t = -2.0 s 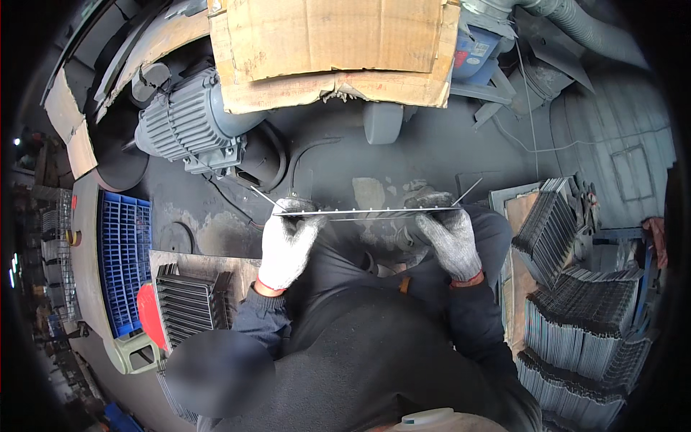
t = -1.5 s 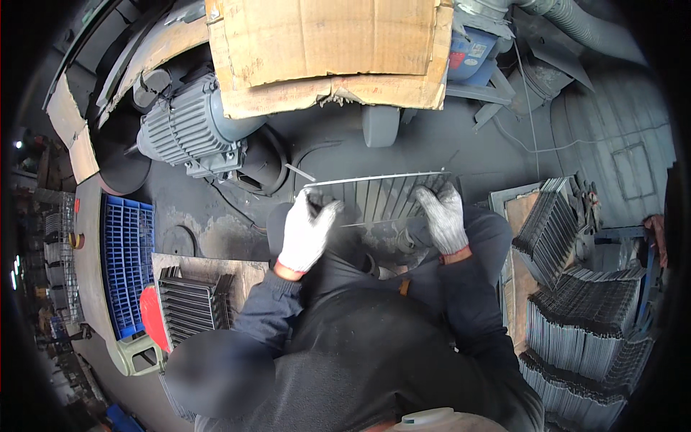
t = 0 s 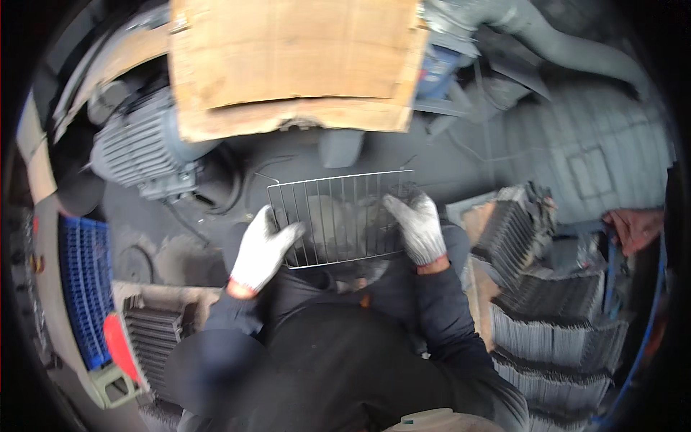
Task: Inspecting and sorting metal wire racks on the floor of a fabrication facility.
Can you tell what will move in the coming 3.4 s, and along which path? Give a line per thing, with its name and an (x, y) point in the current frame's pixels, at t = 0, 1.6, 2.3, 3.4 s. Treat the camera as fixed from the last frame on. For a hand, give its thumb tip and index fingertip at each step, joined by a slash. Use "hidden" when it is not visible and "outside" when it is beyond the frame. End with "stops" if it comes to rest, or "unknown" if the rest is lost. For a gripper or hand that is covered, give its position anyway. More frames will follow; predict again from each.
metal wire rack: (341, 218) (517, 244) hidden hidden
metal wire rack: hidden (140, 326) (156, 339) (319, 217)
left hand: (295, 228)/(287, 216) (106, 321)/(106, 323) (114, 321)/(110, 321) (289, 203)/(289, 202)
right hand: (392, 196)/(393, 190) (506, 268)/(524, 262) (425, 236)/(440, 210) (368, 194)/(365, 194)

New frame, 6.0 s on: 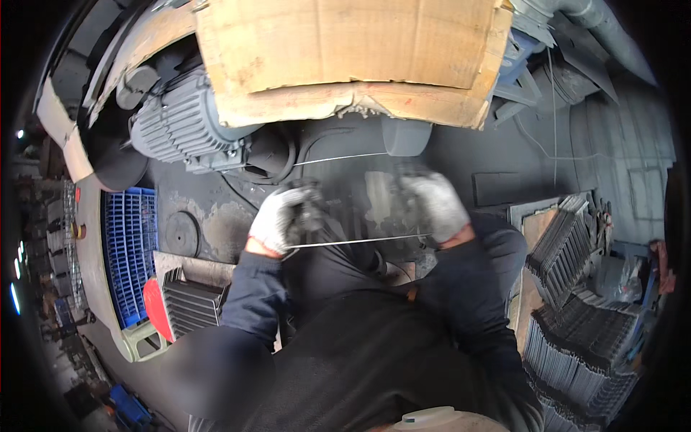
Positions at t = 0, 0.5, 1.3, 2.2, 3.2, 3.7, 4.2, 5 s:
metal wire rack: (356, 201) (384, 219) (366, 199) (570, 262) hidden hidden hidden hidden
metal wire rack: hidden hidden hidden (181, 301) (320, 248) (420, 203) (423, 211) (429, 214)
left hand: (311, 192)/(321, 192) (334, 224)/(327, 212) (326, 194)/(318, 185) (154, 288)/(145, 287) (266, 273)/(263, 253) (377, 190)/(375, 184) (384, 192)/(383, 185) (392, 187)/(392, 184)
right hand: (413, 195)/(404, 181) (435, 223)/(434, 210) (401, 182)/(403, 176) (567, 287)/(573, 274) (356, 268)/(392, 212) (462, 195)/(455, 191) (464, 191)/(460, 186) (478, 198)/(470, 190)

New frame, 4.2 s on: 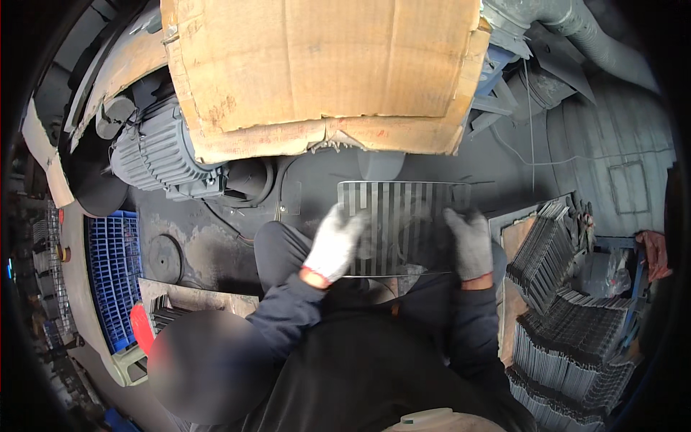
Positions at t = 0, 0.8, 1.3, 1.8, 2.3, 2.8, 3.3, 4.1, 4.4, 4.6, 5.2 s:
metal wire rack: (402, 229) (407, 231) (393, 224) (413, 262) (391, 222) (402, 223) (404, 228) (364, 230) (372, 230) (343, 228) (304, 244)
left hand: (361, 215)/(360, 208) (369, 210)/(369, 206) (354, 207)/(358, 206) (402, 293)/(400, 275) (338, 248)/(327, 227) (366, 214)/(361, 207) (363, 220)/(355, 217) (329, 222)/(326, 218) (333, 219)/(335, 216) (304, 216)/(309, 215) (262, 254)/(260, 244)
right hand: (441, 209)/(437, 205) (456, 215)/(447, 208) (444, 213)/(439, 204) (423, 287)/(431, 264) (438, 268)/(448, 244) (444, 228)/(442, 215) (443, 222)/(439, 213) (407, 218)/(402, 212) (426, 215)/(419, 210) (399, 216)/(391, 212) (351, 232)/(347, 218)

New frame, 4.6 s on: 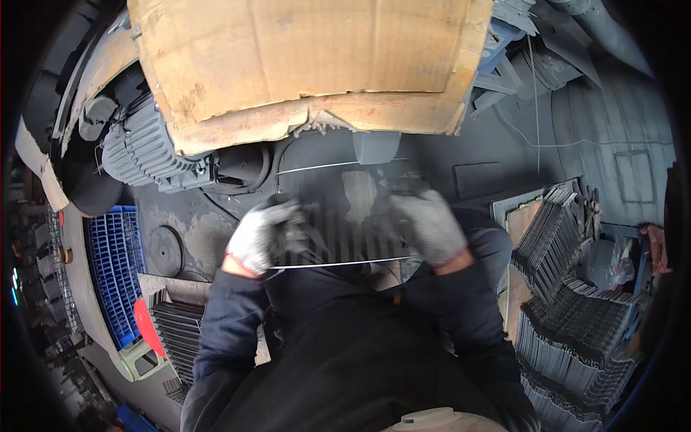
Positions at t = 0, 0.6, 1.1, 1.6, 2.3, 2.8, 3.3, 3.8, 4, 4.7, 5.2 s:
metal wire rack: (343, 214) (301, 237) (344, 253) (408, 198) (470, 218) (567, 267) (562, 260) hidden hidden hidden hidden
metal wire rack: hidden hidden hidden (193, 348) (194, 324) (167, 312) (179, 293) (358, 248) (360, 235) (393, 214) (374, 215)
left hand: (301, 203)/(307, 201) (257, 245)/(255, 233) (295, 265)/(285, 257) (367, 196)/(347, 184) (151, 323)/(136, 315) (135, 323)/(141, 325) (120, 318)/(107, 293) (313, 240)/(288, 216) (318, 228)/(292, 203) (352, 199)/(347, 195) (338, 199)/(337, 196)
right hand: (402, 202)/(394, 197) (351, 219)/(346, 204) (396, 250)/(399, 233) (448, 189)/(448, 177) (545, 247)/(545, 220) (563, 310)/(578, 292) (529, 287)/(547, 276) (396, 240)/(396, 224) (407, 220)/(406, 208) (445, 194)/(438, 191) (430, 194)/(426, 185)

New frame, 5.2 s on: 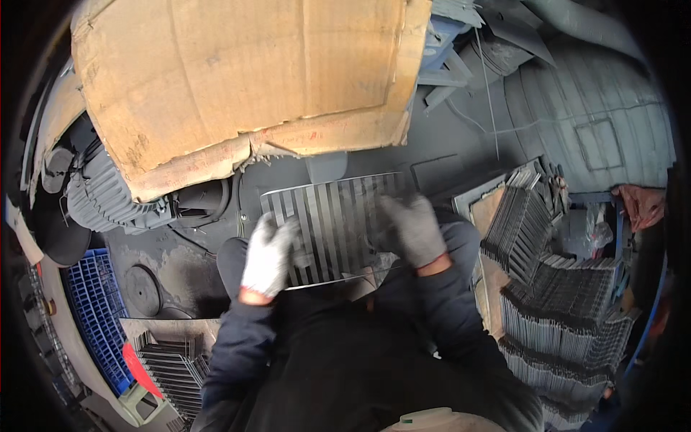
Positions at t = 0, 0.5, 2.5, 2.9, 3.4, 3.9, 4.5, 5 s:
metal wire rack: (335, 229) (317, 229) (302, 250) (325, 218) (290, 226) (329, 245) (321, 229) (355, 219)
left hand: (295, 222)/(293, 218) (279, 226)/(280, 220) (255, 284)/(246, 278) (291, 241)/(277, 235) (255, 234)/(249, 230) (297, 277)/(260, 268) (283, 256)/(269, 259) (316, 218)/(309, 214)
right hand: (385, 201)/(380, 193) (369, 200)/(365, 191) (342, 250)/(343, 235) (370, 209)/(374, 197) (325, 204)/(324, 198) (357, 258)/(354, 241) (409, 232)/(425, 202) (399, 201)/(398, 192)

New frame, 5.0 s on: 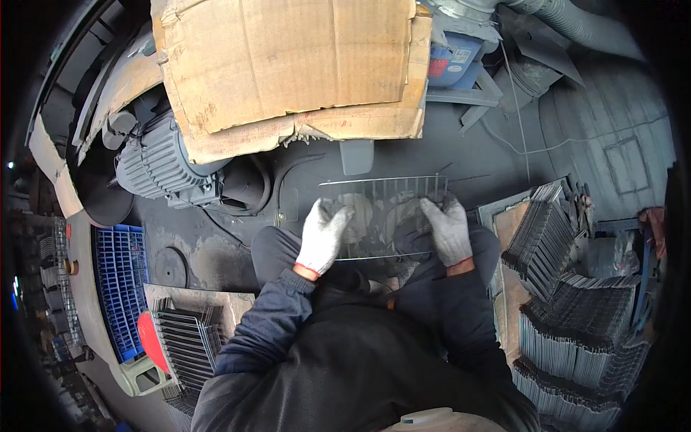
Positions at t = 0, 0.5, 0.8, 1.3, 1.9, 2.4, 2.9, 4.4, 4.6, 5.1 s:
metal wire rack: (383, 218) (370, 218) (340, 222) (341, 223) (336, 224) (362, 220) (400, 222) (383, 235) (383, 223) (346, 211)
left hand: (346, 209)/(340, 205) (339, 208)/(336, 204) (309, 213)/(307, 211) (310, 213)/(309, 212) (304, 211)/(303, 211) (326, 206)/(323, 207) (360, 199)/(365, 194) (330, 240)/(326, 233) (348, 215)/(338, 215) (317, 201)/(309, 202)
right hand: (423, 200)/(423, 192) (413, 195)/(410, 189) (381, 198)/(379, 197) (383, 196)/(381, 194) (375, 197)/(372, 195) (404, 199)/(402, 198) (449, 201)/(442, 191) (427, 232)/(431, 217) (424, 208)/(426, 199) (384, 183)/(387, 177)

